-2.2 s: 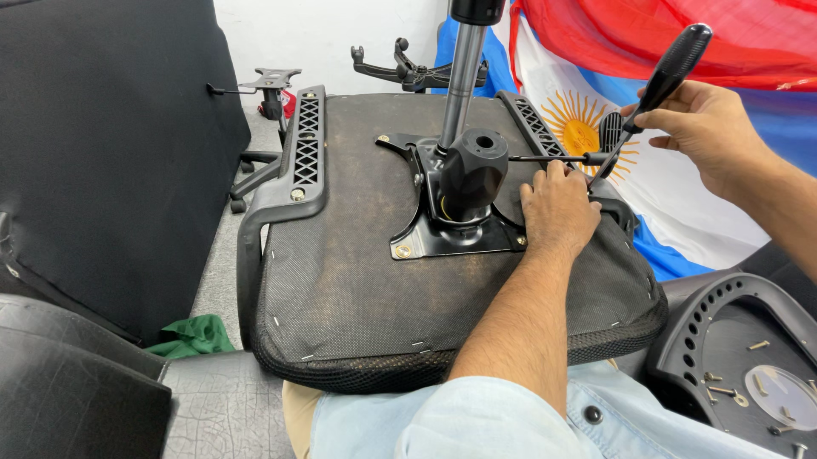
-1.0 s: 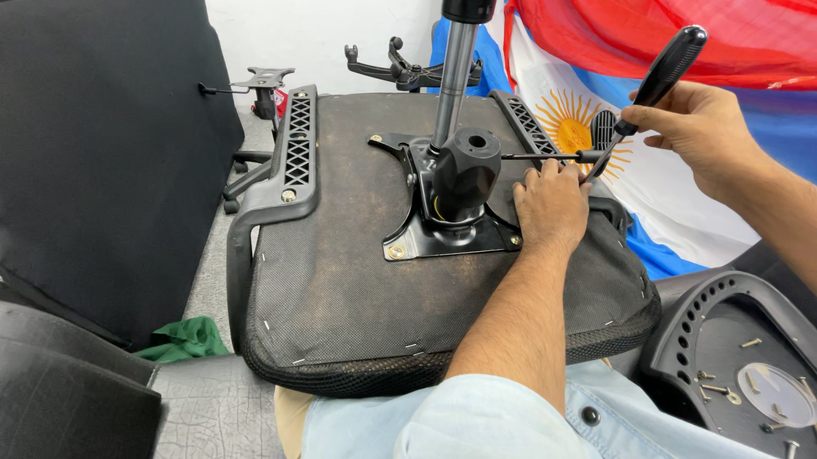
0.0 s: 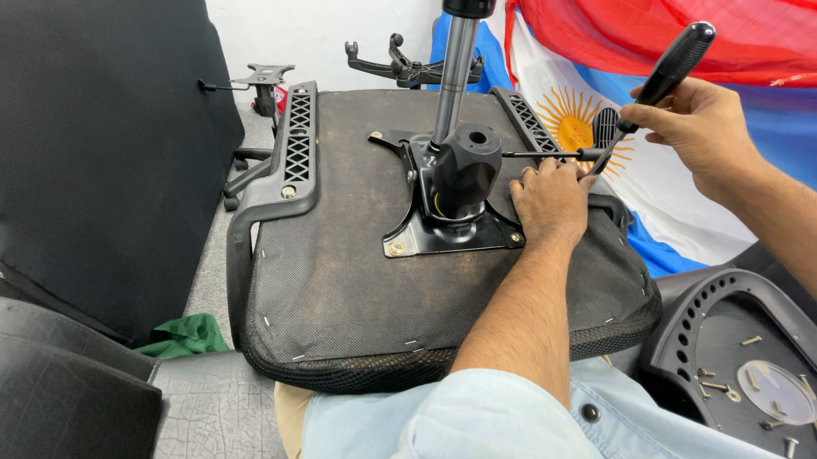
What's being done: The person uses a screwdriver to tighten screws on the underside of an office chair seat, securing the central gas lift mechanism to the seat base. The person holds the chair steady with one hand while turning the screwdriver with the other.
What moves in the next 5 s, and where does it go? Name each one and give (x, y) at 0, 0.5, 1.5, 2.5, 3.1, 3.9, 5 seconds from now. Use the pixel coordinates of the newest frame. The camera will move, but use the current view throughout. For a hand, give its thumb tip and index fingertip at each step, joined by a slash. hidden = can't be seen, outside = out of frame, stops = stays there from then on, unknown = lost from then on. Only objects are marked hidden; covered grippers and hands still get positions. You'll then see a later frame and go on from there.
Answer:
left hand: (593, 181)/(578, 180) (597, 199)/(578, 174) (598, 225)/(583, 182) (601, 221)/(585, 185) (601, 221)/(576, 186) (600, 223)/(578, 188) (584, 215)/(586, 173)
right hand: (630, 112)/(637, 105) (632, 115)/(636, 105) (641, 115)/(643, 93) (637, 109)/(641, 101) (643, 113)/(645, 99) (650, 108)/(654, 98) (644, 115)/(642, 100)

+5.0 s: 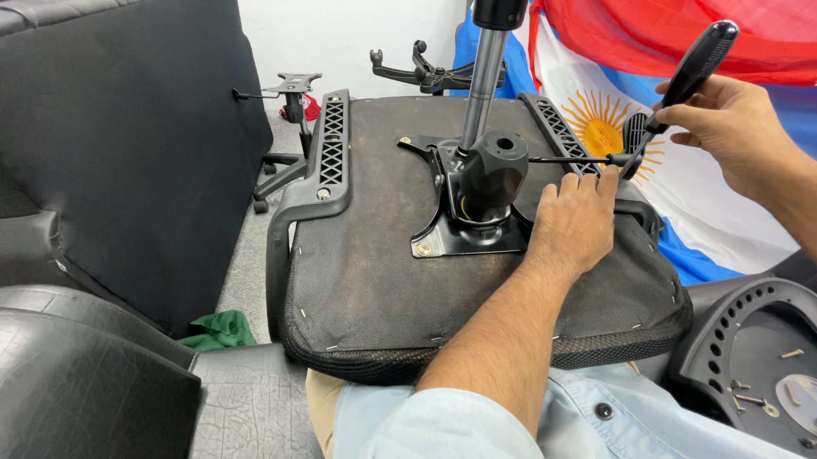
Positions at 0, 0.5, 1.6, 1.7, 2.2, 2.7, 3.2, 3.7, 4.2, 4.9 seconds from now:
left hand: (602, 214)/(604, 173) (606, 221)/(598, 194) (654, 144)/(640, 139) (641, 154)/(635, 149) (631, 162)/(624, 160) (611, 204)/(602, 179) stops
right hand: (663, 114)/(661, 99) (665, 109)/(664, 101) (663, 113)/(664, 99) (663, 113)/(664, 102) (659, 117)/(663, 105) (661, 119)/(659, 103) (646, 114)/(648, 99) (656, 110)/(651, 95) (654, 112)/(659, 106) (658, 106)/(667, 102)

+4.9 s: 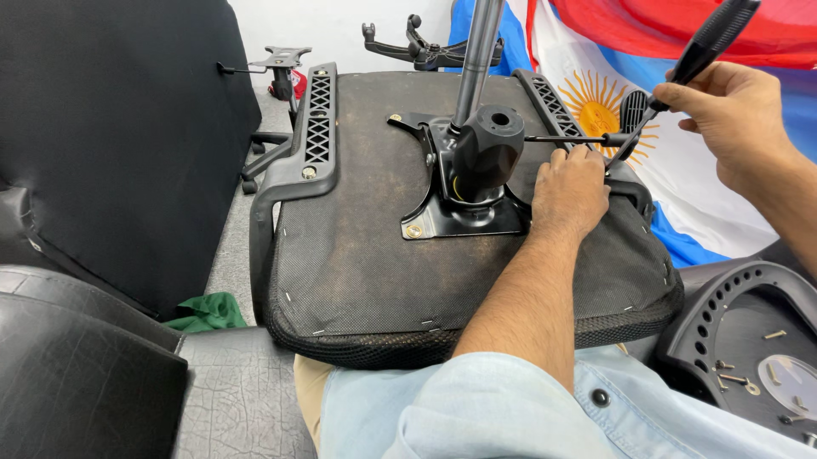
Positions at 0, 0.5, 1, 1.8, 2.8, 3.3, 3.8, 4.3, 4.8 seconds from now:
right hand: (663, 91)/(672, 87) (656, 93)/(662, 91) (660, 93)/(658, 82) (664, 97)/(666, 90) (653, 95)/(652, 86) (646, 95)/(648, 90) (649, 89)/(655, 89) (663, 89)/(659, 77) (654, 92)/(657, 87)

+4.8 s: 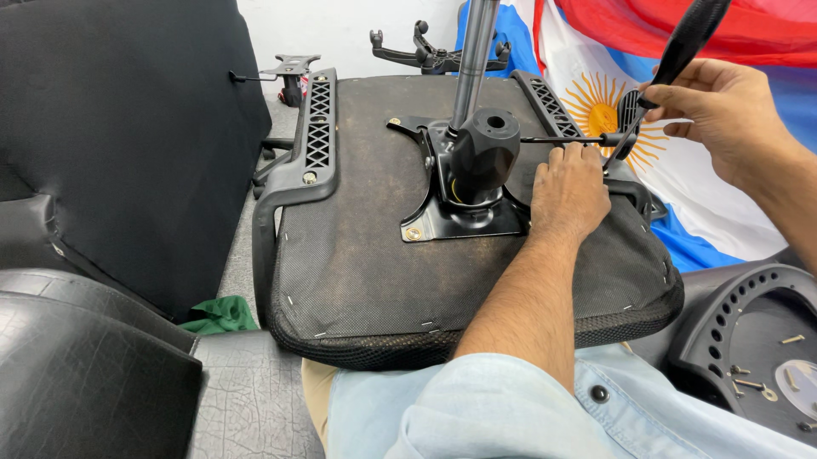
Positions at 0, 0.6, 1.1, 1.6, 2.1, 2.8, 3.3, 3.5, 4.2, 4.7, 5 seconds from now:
black-handled screwdriver: (661, 79) (680, 83) (677, 81) (672, 78) (669, 78) (666, 76) (671, 76) (664, 76) (676, 75) (709, 63) (664, 187)
left hand: (597, 186)/(588, 163) (600, 186)/(592, 166) (603, 187)/(593, 164) (596, 188)/(595, 186) (597, 194)/(594, 191) (601, 188)/(598, 187) (601, 191)/(599, 189) (602, 196)/(599, 191) (601, 179)/(602, 163) (611, 180)/(604, 162) (612, 178)/(607, 163)
right hand: (653, 92)/(655, 87) (671, 92)/(679, 88) (674, 91)/(679, 79) (667, 89)/(673, 77) (661, 90)/(670, 79) (653, 86)/(663, 77) (652, 89)/(661, 77) (656, 88)/(664, 76) (668, 86)/(669, 73) (711, 66)/(704, 54) (653, 159)/(637, 177)

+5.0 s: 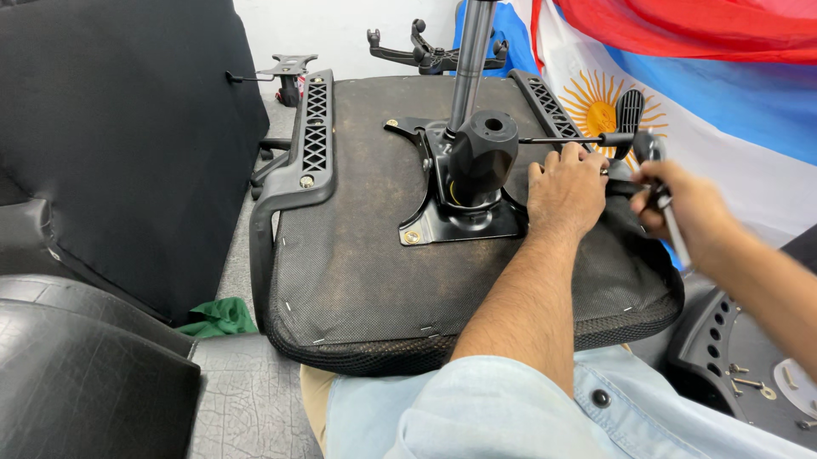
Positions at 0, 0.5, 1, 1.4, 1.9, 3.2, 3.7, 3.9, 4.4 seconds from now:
black-handled screwdriver: (659, 189) (632, 198) stops
left hand: (607, 180)/(602, 165) (602, 184)/(593, 166) (600, 167)/(585, 168) (604, 171)/(587, 167) (604, 171)/(588, 169) (610, 171)/(594, 167) (608, 171)/(589, 168) (611, 169)/(597, 162) (608, 169)/(597, 169)
right hand: (648, 162)/(633, 179) (624, 184)/(612, 196) (620, 184)/(609, 201) (618, 185)/(605, 203) stops

